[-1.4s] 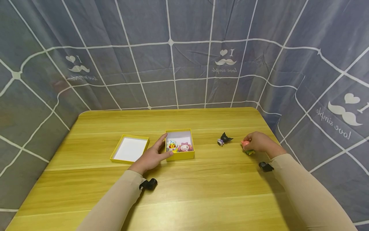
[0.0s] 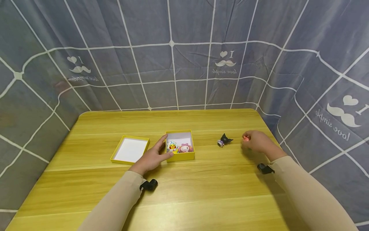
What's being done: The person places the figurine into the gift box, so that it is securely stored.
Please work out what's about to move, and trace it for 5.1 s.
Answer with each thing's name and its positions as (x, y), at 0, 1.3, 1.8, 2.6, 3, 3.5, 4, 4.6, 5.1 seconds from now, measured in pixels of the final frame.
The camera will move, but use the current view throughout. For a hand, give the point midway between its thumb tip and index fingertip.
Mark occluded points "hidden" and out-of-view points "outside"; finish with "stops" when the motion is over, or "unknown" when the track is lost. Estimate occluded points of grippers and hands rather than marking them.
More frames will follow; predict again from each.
pink-headed figurine with green body: (247, 139) (230, 132) (227, 129) (211, 127) (202, 126) (192, 127) (187, 128) (185, 131) (184, 133)
right hand: (242, 141) (226, 126) (223, 124) (206, 125) (196, 125) (187, 125) (183, 127) (181, 130) (181, 131)

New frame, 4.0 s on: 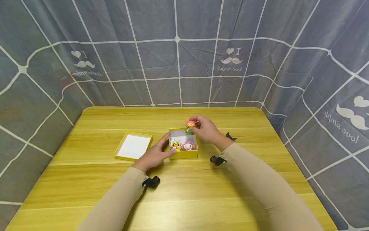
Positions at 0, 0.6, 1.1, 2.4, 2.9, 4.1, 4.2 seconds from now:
pink-headed figurine with green body: (190, 126) (188, 129) (188, 131) (188, 132) (188, 133) stops
right hand: (187, 125) (185, 128) (184, 129) (184, 131) (184, 132) (184, 136) (184, 135)

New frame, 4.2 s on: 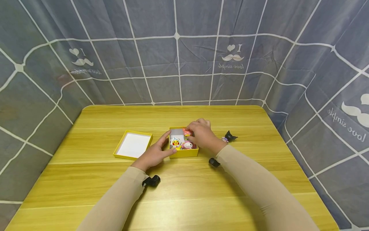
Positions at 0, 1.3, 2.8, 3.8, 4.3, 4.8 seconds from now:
right hand: (184, 134) (187, 132) (214, 121) (228, 127) (228, 131) (228, 132)

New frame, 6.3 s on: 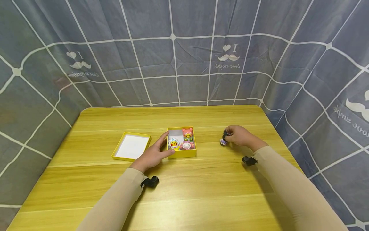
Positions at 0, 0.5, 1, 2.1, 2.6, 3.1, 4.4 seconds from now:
black and purple Kuromi figurine: (225, 137) (223, 137) (219, 131) (208, 120) (204, 118) (194, 116) (179, 131)
right hand: (224, 136) (223, 138) (213, 129) (203, 121) (199, 119) (191, 117) (176, 131)

